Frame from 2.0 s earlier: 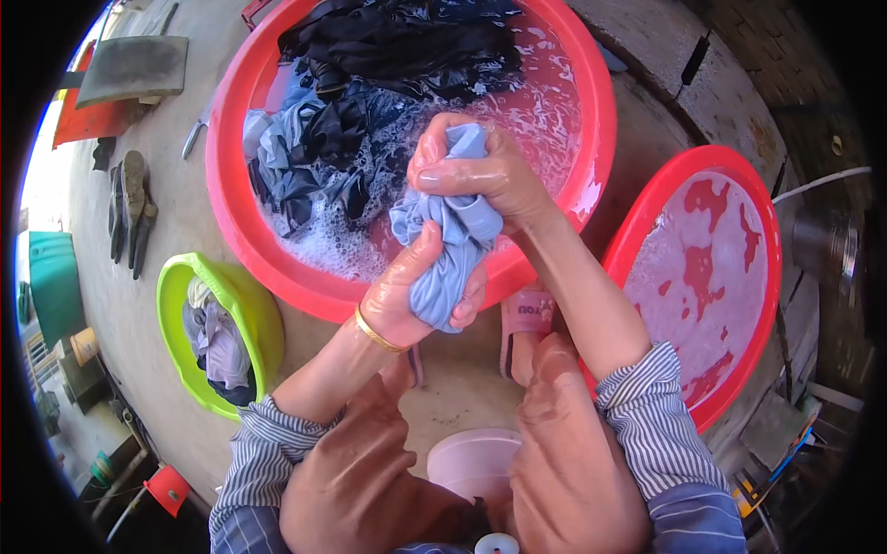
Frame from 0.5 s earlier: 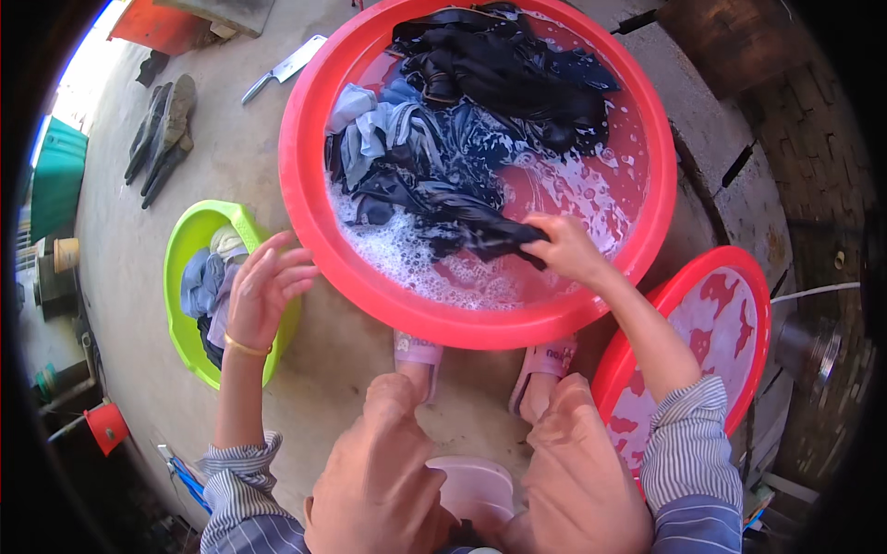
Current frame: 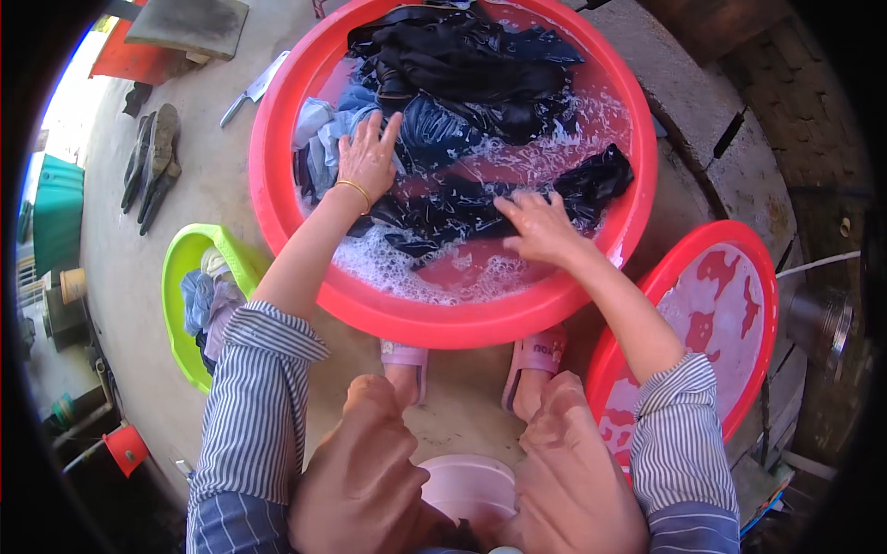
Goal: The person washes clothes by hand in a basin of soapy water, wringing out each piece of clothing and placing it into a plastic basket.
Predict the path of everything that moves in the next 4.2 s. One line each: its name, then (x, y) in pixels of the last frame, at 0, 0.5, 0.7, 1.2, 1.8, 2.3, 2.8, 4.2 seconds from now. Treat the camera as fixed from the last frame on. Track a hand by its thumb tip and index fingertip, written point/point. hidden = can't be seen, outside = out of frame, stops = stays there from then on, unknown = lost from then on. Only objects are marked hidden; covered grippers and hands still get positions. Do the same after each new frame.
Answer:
large dark blue garment: (423, 127) (423, 127) (407, 130) (409, 111) (430, 100) (483, 178) (497, 178) (493, 175)
black garment: (478, 208) (425, 249) stops
pale grey-blue garment: (330, 138) (360, 158) (334, 174) stops
left hand: (394, 167)/(397, 123) (391, 173)/(388, 163) (377, 109)/(373, 92) (397, 85)/(404, 85) (166, 68)/(216, 22) (399, 188)/(405, 158) (421, 199)/(428, 188) (403, 206)/(396, 183)
right hand: (526, 237)/(512, 205) (433, 184)/(424, 175) (446, 186)/(449, 179) (489, 164)/(492, 131) (678, 135)/(658, 112) (540, 193)/(544, 184) (599, 154)/(585, 161) (523, 213)/(537, 215)

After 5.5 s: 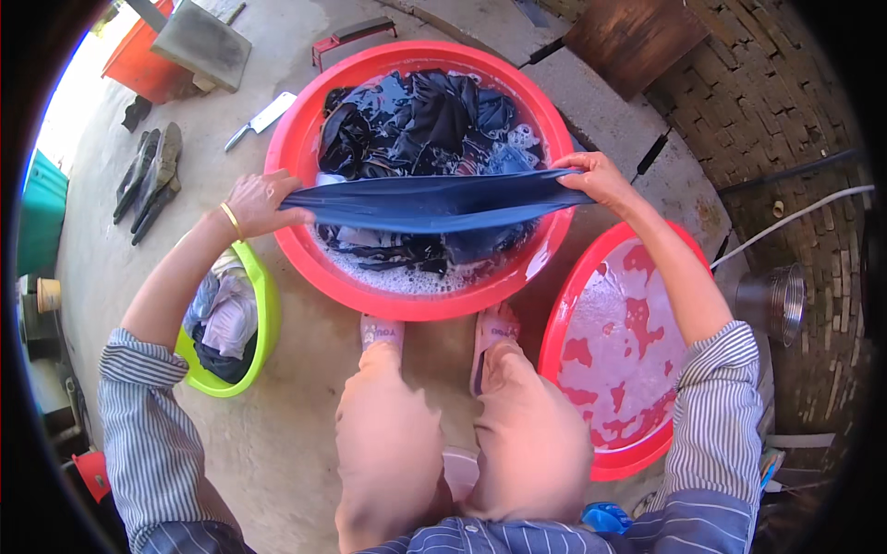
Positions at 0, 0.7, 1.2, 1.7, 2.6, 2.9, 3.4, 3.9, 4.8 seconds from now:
large dark blue garment: (437, 204) (457, 58) (425, 134) (437, 175) (431, 161) (432, 157) (432, 161) (486, 79) (452, 215)

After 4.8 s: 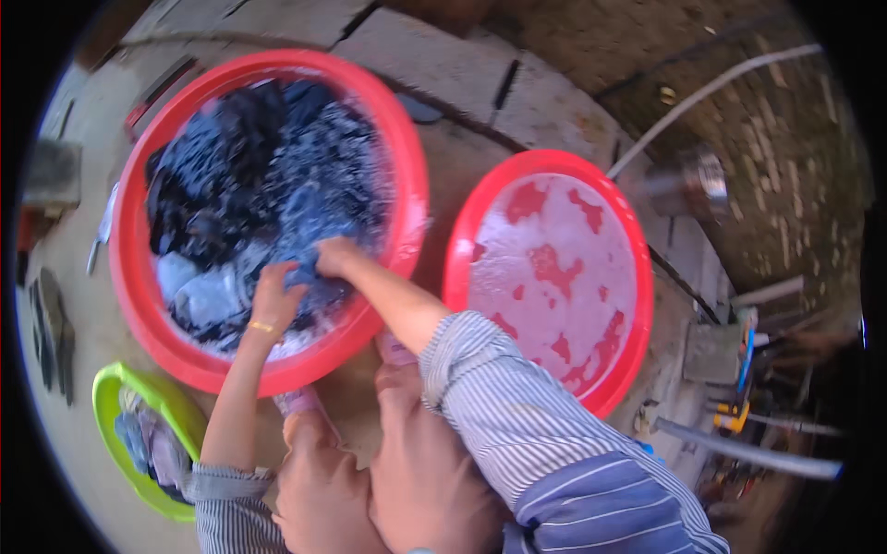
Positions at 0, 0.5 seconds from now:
large dark blue garment: (312, 242) (215, 154)
left hand: (320, 280)/(315, 255) (307, 165)/(320, 135)
right hand: (344, 256)/(347, 249) (350, 87)/(317, 72)

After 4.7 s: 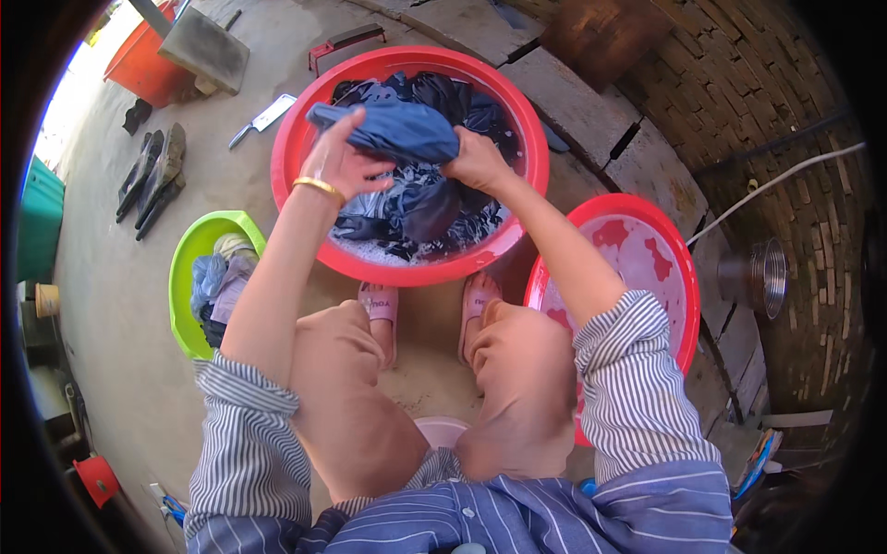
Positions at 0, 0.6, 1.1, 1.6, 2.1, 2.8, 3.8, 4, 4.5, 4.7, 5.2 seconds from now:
large dark blue garment: (399, 138) (422, 202) (437, 123) (460, 107) (435, 112) (470, 132) (449, 129) (462, 119) (491, 158) (494, 161) (447, 168)
left hand: (360, 117)/(381, 133) (357, 145)/(375, 140) (395, 152)/(416, 198) (384, 110)/(409, 108) (361, 86)/(405, 74) (437, 109)/(482, 132) (452, 178)/(400, 91) (377, 109)/(400, 108) (510, 192)/(554, 145) (503, 225)/(565, 220) (453, 267)/(469, 262)
right hand: (448, 172)/(455, 145) (474, 224)/(480, 204) (438, 57)/(449, 54) outside/(519, 8) (498, 116)/(477, 121) (460, 52)/(443, 70) (468, 84)/(485, 66) (517, 82)/(538, 70) (491, 84)/(463, 86) (471, 93)/(445, 78) (426, 120)/(436, 114)

